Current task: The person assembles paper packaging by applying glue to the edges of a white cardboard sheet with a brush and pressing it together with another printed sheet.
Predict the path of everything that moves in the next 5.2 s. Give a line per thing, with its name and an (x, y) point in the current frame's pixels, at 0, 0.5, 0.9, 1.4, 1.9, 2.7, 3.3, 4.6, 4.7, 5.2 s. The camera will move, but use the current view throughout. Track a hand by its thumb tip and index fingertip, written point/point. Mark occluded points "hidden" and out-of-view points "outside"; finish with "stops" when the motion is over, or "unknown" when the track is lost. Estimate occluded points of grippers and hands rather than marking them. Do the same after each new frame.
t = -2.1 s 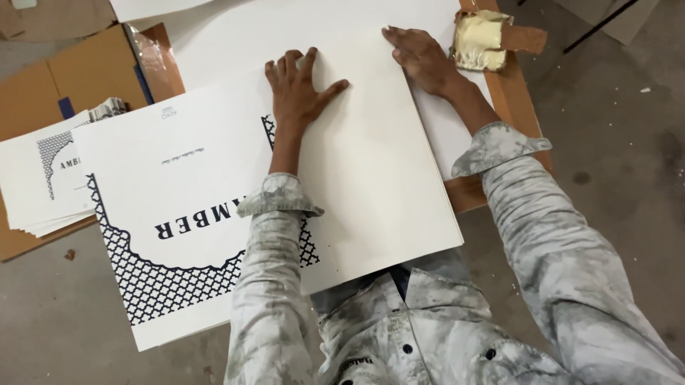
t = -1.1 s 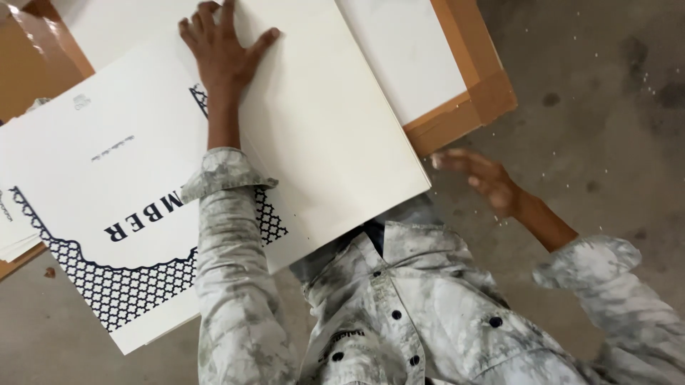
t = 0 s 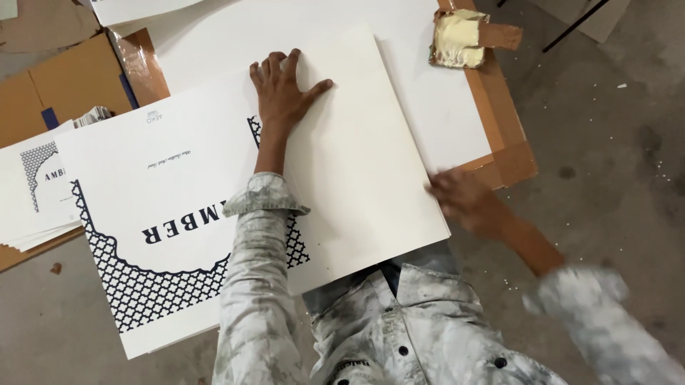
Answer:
white AMBER printed sheet: (252, 188) (250, 188) (254, 192) (259, 190) (256, 187) (243, 178) outside stops
left hand: (332, 85)/(294, 52) (330, 86)/(292, 55) (329, 84)/(291, 54) (296, 108)/(275, 44) (256, 129)/(230, 63) (258, 119)/(219, 49) (313, 31)/outside (324, 89)/(287, 55) (327, 86)/(293, 50) (330, 84)/(296, 54)
right hand: (444, 206)/(426, 184) (401, 121)/(418, 77) (358, 62)/(381, 13) (453, 234)/(462, 210) (455, 217)/(480, 179) (444, 214)/(474, 172) (455, 195)/(483, 155) (380, 175)/(412, 115) (380, 176)/(411, 115) (448, 78)/(457, 44)

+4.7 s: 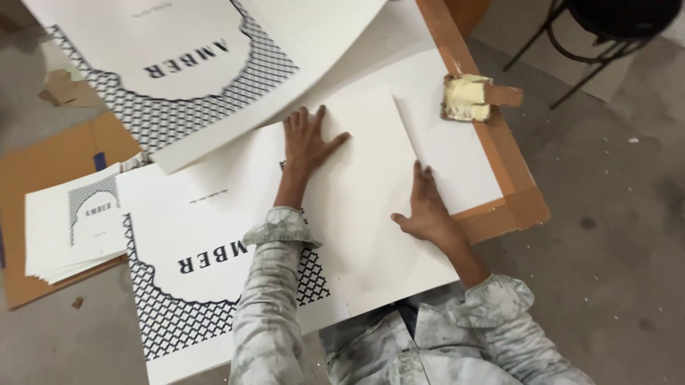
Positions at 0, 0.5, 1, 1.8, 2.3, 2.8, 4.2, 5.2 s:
right hand: (394, 217)/(422, 163) (455, 133)/(462, 106) (452, 132)/(457, 115) (450, 122)/(448, 109) (394, 99)/(384, 85) (404, 109)/(392, 97) (457, 233)/(440, 219) (469, 226)/(463, 201)

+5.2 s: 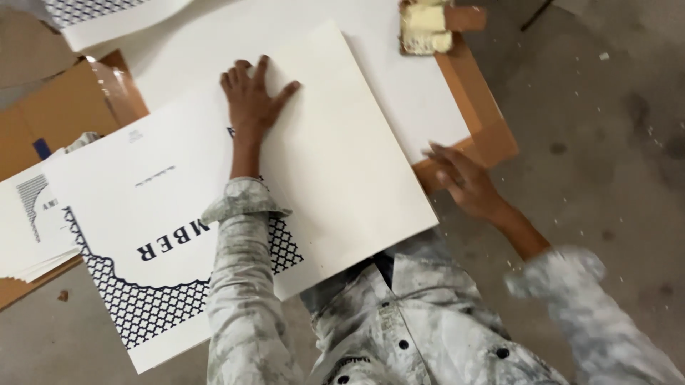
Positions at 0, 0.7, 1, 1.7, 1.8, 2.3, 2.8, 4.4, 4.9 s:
white AMBER printed sheet: (240, 196) (217, 198) (222, 200) (235, 191) (237, 190) (235, 193) (231, 166) (173, 44) outside
white AMBER printed sheet: hidden hidden hidden hidden hidden hidden hidden (263, 210) (241, 196)
left hand: (299, 86)/(262, 59) (298, 94)/(265, 68) (299, 94)/(264, 67) (297, 89)/(262, 59) (293, 94)/(259, 55) (262, 125)/(227, 63) (265, 123)/(224, 57) outside (327, 90)/(312, 72)
right hand: (438, 174)/(430, 148) (348, 55)/(334, 32) (373, 96)/(356, 77) (462, 248)/(442, 225) (480, 250)/(458, 224) (470, 220)/(450, 180) (459, 186)/(467, 148) (405, 93)/(437, 42) (417, 101)/(427, 71)

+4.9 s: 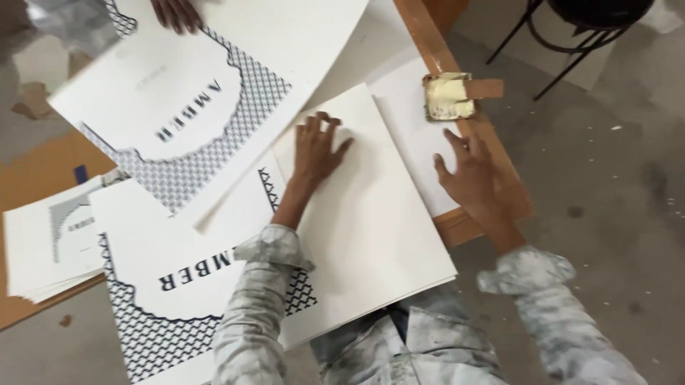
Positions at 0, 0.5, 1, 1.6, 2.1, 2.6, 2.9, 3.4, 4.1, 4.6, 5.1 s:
left hand: (352, 141)/(340, 124) (333, 139)/(317, 120) (330, 137)/(298, 114) (330, 134)/(298, 113) (330, 132)/(298, 111) stops
right hand: (438, 157)/(448, 131) (427, 129)/(429, 111) (427, 136)/(441, 121) (442, 123)/(443, 106) (437, 133)/(437, 116) (442, 121)/(443, 108) (450, 113)/(443, 96) (377, 105)/(367, 87) (371, 99)/(362, 84) (372, 105)/(365, 92) (392, 136)/(378, 121)

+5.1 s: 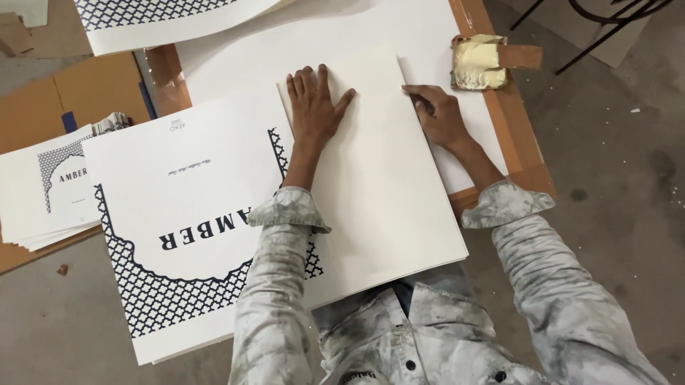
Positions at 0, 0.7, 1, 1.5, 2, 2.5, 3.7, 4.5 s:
right hand: (420, 104)/(406, 87) (444, 170)/(430, 151) (452, 190)/(437, 173) (476, 236)/(455, 217) (492, 266)/(469, 244) (422, 95)/(406, 67) (405, 68)/(385, 52) (511, 270)/(472, 252)

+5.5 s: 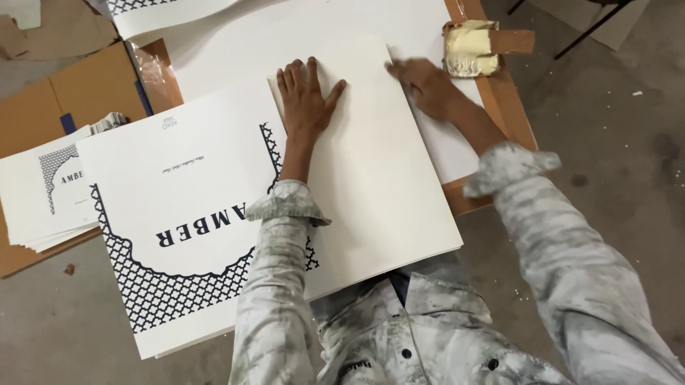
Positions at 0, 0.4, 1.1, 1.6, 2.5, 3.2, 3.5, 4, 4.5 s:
white AMBER printed sheet: (265, 196) (266, 193) (264, 196) (264, 196) (260, 191) (264, 187) (268, 181) (281, 152) (251, 45)
left hand: (345, 82)/(310, 58) (344, 79)/(311, 57) (342, 82)/(307, 60) (342, 82)/(306, 59) (342, 79)/(307, 55) (319, 117)/(294, 52) (314, 117)/(288, 45) (316, 102)/(285, 15) (365, 6)/outside
right hand: (415, 83)/(388, 62) (482, 207)/(441, 193) (377, 63)/(399, 18) (370, 66)/(381, 15) (440, 225)/(440, 182) (504, 212)/(535, 179) (517, 240)/(541, 210) (514, 240)/(532, 214) (527, 216)/(547, 195)

